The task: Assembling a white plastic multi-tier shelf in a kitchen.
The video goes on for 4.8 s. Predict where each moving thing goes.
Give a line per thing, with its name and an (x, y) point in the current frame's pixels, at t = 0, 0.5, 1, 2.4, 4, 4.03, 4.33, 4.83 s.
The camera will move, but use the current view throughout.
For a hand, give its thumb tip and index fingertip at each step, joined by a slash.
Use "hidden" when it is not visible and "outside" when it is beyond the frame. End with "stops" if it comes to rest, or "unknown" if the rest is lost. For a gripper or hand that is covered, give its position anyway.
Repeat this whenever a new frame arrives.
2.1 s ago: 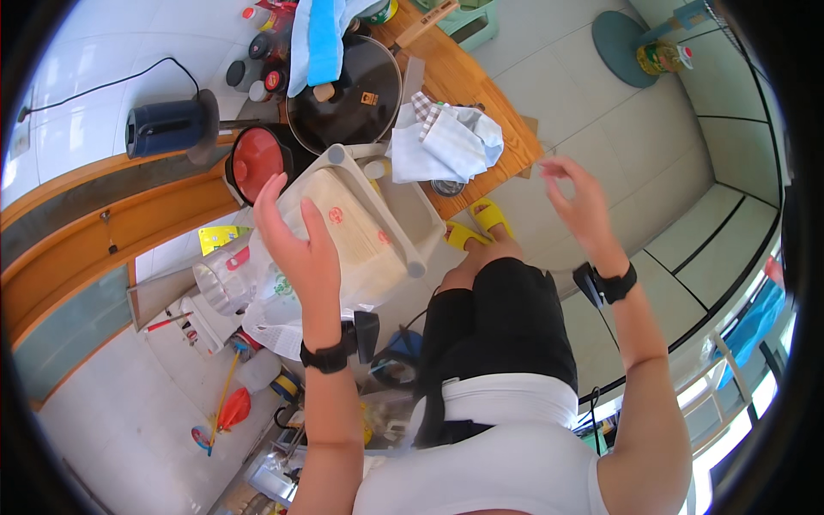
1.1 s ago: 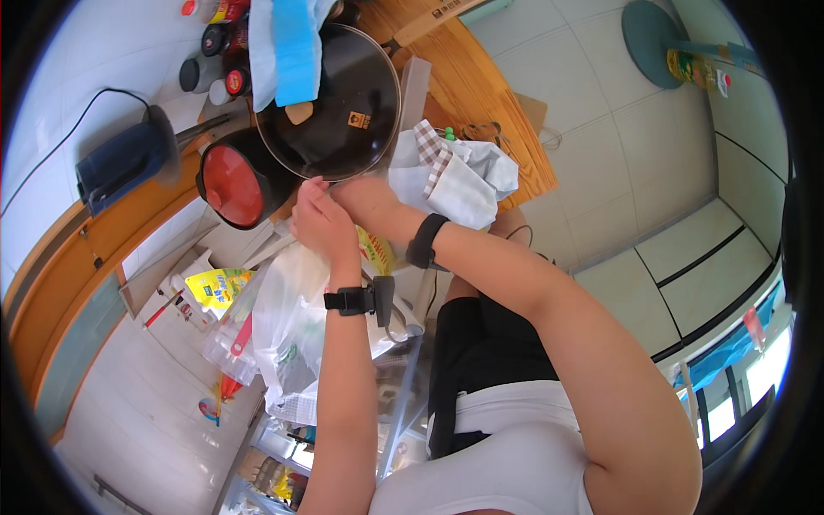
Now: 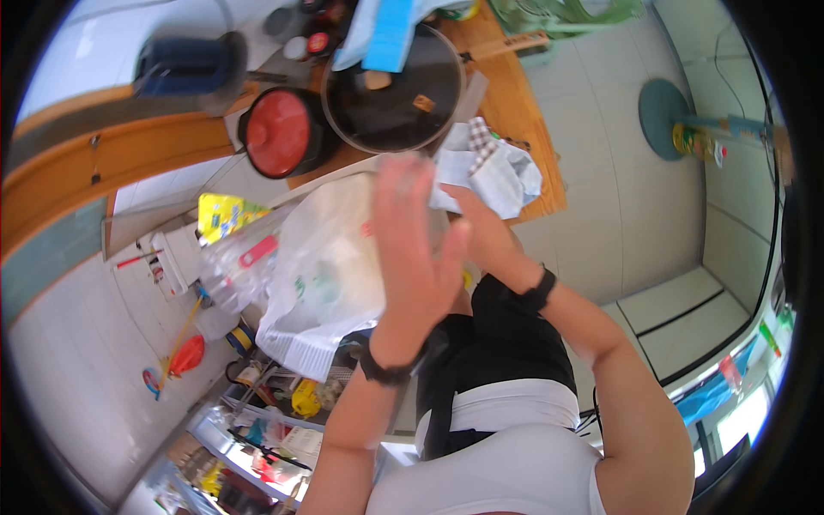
left hand: (452, 216)/(430, 170) (317, 377)/(317, 370) (263, 346)/(261, 338) (265, 257)/(264, 249) (249, 289)/(249, 282) (253, 291)/(253, 284) (341, 338)/(349, 333) (560, 400)/(572, 392)
right hand: (459, 218)/(446, 187) (471, 334)/(445, 334) (325, 390)/(314, 397) (298, 263)/(287, 228) (400, 400)/(396, 392) (410, 406)/(406, 399) (444, 458)/(446, 455) (450, 491)/(453, 491)

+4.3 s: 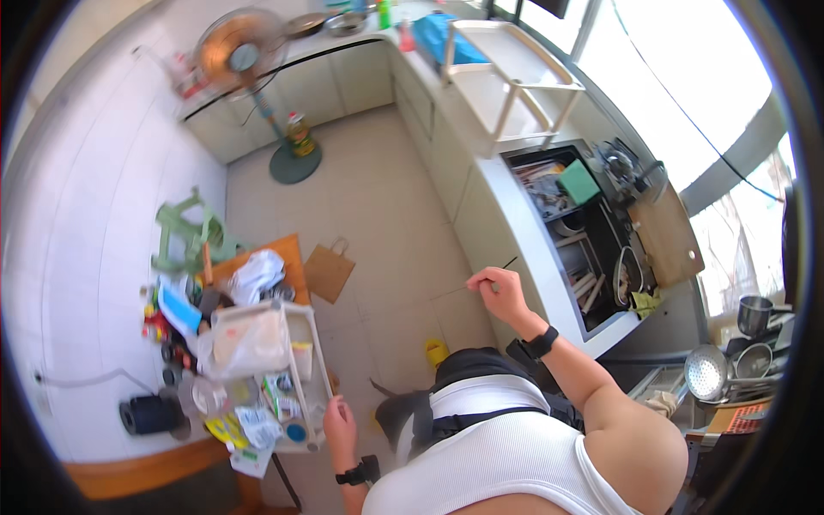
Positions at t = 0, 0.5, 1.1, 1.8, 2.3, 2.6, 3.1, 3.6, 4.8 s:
white plastic shelf tube: hidden hidden hidden (589, 266) (570, 295) (569, 294) (601, 256) (612, 240) (600, 238)
left hand: (345, 403)/(341, 395) (323, 195)/(323, 189) (358, 100)/(363, 100) (496, 92)/(503, 96) (572, 165)/(578, 171) (575, 165)/(580, 169) (606, 209)/(618, 197) (612, 220)/(624, 209) (584, 229)/(584, 222)
right hand: (484, 280)/(472, 279) (582, 250)/(574, 245) (520, 188)/(517, 182) (605, 273)/(604, 272) (561, 306)/(560, 313) (546, 301)/(550, 311) (592, 268)/(597, 272) (603, 253)/(611, 252) (597, 267)/(609, 281)

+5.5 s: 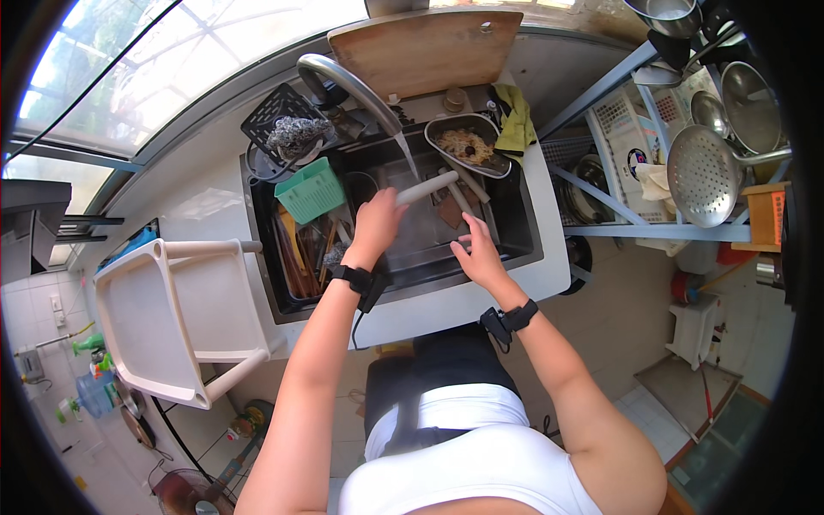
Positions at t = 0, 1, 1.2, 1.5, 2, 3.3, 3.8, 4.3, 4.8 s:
white plastic shelf tube: (425, 189) (429, 266) (436, 265) (470, 224) (161, 403) (156, 417) (162, 424) stops
left hand: (405, 204)/(395, 194) (289, 370)/(278, 358) (252, 412)/(242, 404) (230, 434)/(219, 426) (209, 381)/(215, 368) (197, 361)/(211, 360) (194, 371)/(209, 368) (235, 390)/(244, 392) (267, 383)/(277, 389)
right hand: (453, 242)/(465, 212) (433, 268)/(433, 253) (439, 262)/(441, 248) (481, 196)/(491, 188) (149, 358)/(158, 336) (177, 388)/(177, 375) (380, 334)/(374, 294) (494, 224)/(497, 214) (465, 221)/(474, 218)

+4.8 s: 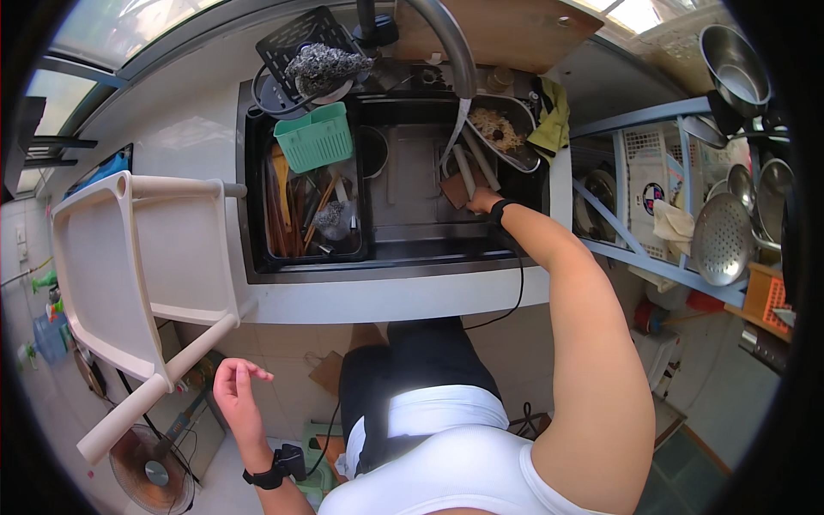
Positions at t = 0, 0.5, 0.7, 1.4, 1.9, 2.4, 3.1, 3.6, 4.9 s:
white plastic shelf tube: (465, 173) (474, 162) (449, 173) (457, 163) (435, 154) (481, 234) (477, 196) (413, 160) (65, 228)
white plastic tiered shelf: (142, 273) (142, 273) (142, 273) (142, 273) (142, 273) (142, 273) (142, 273) (124, 258) (121, 285)
left hand: (238, 359)/(249, 367) (257, 342)/(268, 350) (259, 343)/(270, 350) (256, 363)/(269, 371) (256, 381)/(267, 386) (251, 376)/(263, 382) (235, 381)/(217, 367) (201, 323)/(200, 312) (226, 361)/(216, 344)
right hand: (467, 203)/(476, 201) (461, 184)/(474, 182) (455, 179)/(461, 181) (464, 166)/(469, 149) (443, 157)/(447, 140) (498, 228)/(500, 219) (518, 207)/(508, 205) (409, 196)/(411, 174) (141, 213)/(125, 176)

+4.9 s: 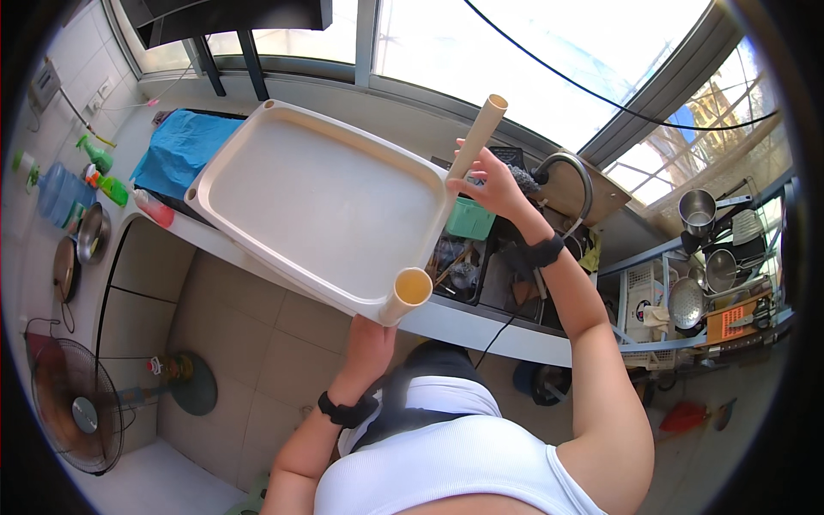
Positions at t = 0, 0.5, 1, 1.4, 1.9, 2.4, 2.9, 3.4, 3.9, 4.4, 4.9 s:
white plastic shelf tube: (538, 274) (538, 274) (538, 274) (538, 274) (538, 274) (528, 283) (517, 268) (526, 265) (525, 257) (543, 265) (540, 320)
white plastic tiered shelf: (322, 206) (324, 209) (325, 207) (327, 223) stops
left hand: (397, 317)/(393, 301) (394, 318)/(393, 299) (383, 322)/(377, 307) (441, 328)/(442, 314) (514, 264)/(516, 254) (502, 275)/(502, 274) (502, 282)/(503, 281) (497, 287)/(499, 286) (491, 293)/(492, 292) (490, 298)/(492, 296) (503, 276)/(506, 265)
right hand: (453, 177)/(456, 152) (453, 170)/(454, 161) (481, 250)/(489, 227) (574, 304)/(575, 298) (542, 299)/(542, 293) (532, 298)/(534, 290) (518, 285)/(523, 283) (530, 267)/(533, 260) (533, 260)/(535, 253) (552, 277)/(555, 268) (554, 322)/(554, 314)

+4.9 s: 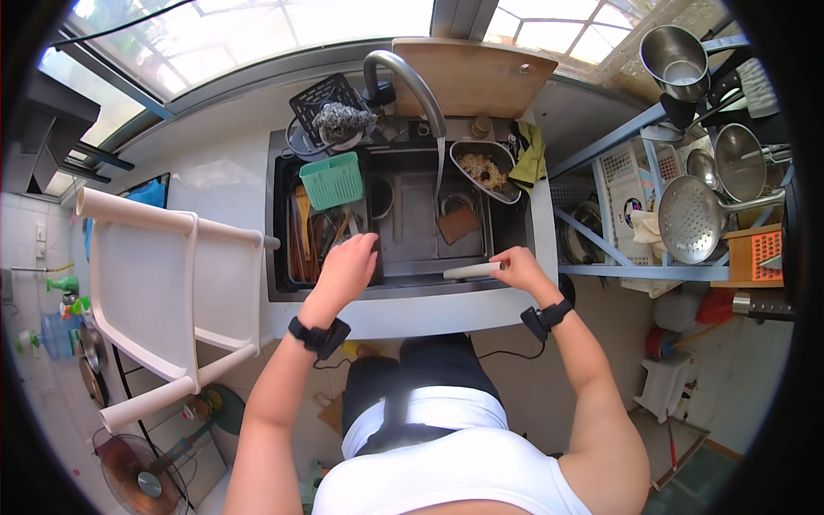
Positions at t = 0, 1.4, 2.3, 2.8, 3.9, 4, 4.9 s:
white plastic shelf tube: (474, 270) (459, 258) (299, 416) (123, 437) (77, 320) (77, 319) (77, 308)
left hand: (371, 253)/(374, 236) (381, 259)/(384, 252) (301, 411)/(295, 412) (137, 442)/(116, 430) (73, 318)/(77, 311) (74, 316)/(78, 309) (76, 305)/(82, 305)
right hand: (494, 269)/(493, 256) (483, 275)/(485, 259) (388, 303)/(380, 292) (362, 273)/(356, 270) (352, 310)/(346, 304) (351, 310)/(345, 305) (345, 314)/(339, 308)

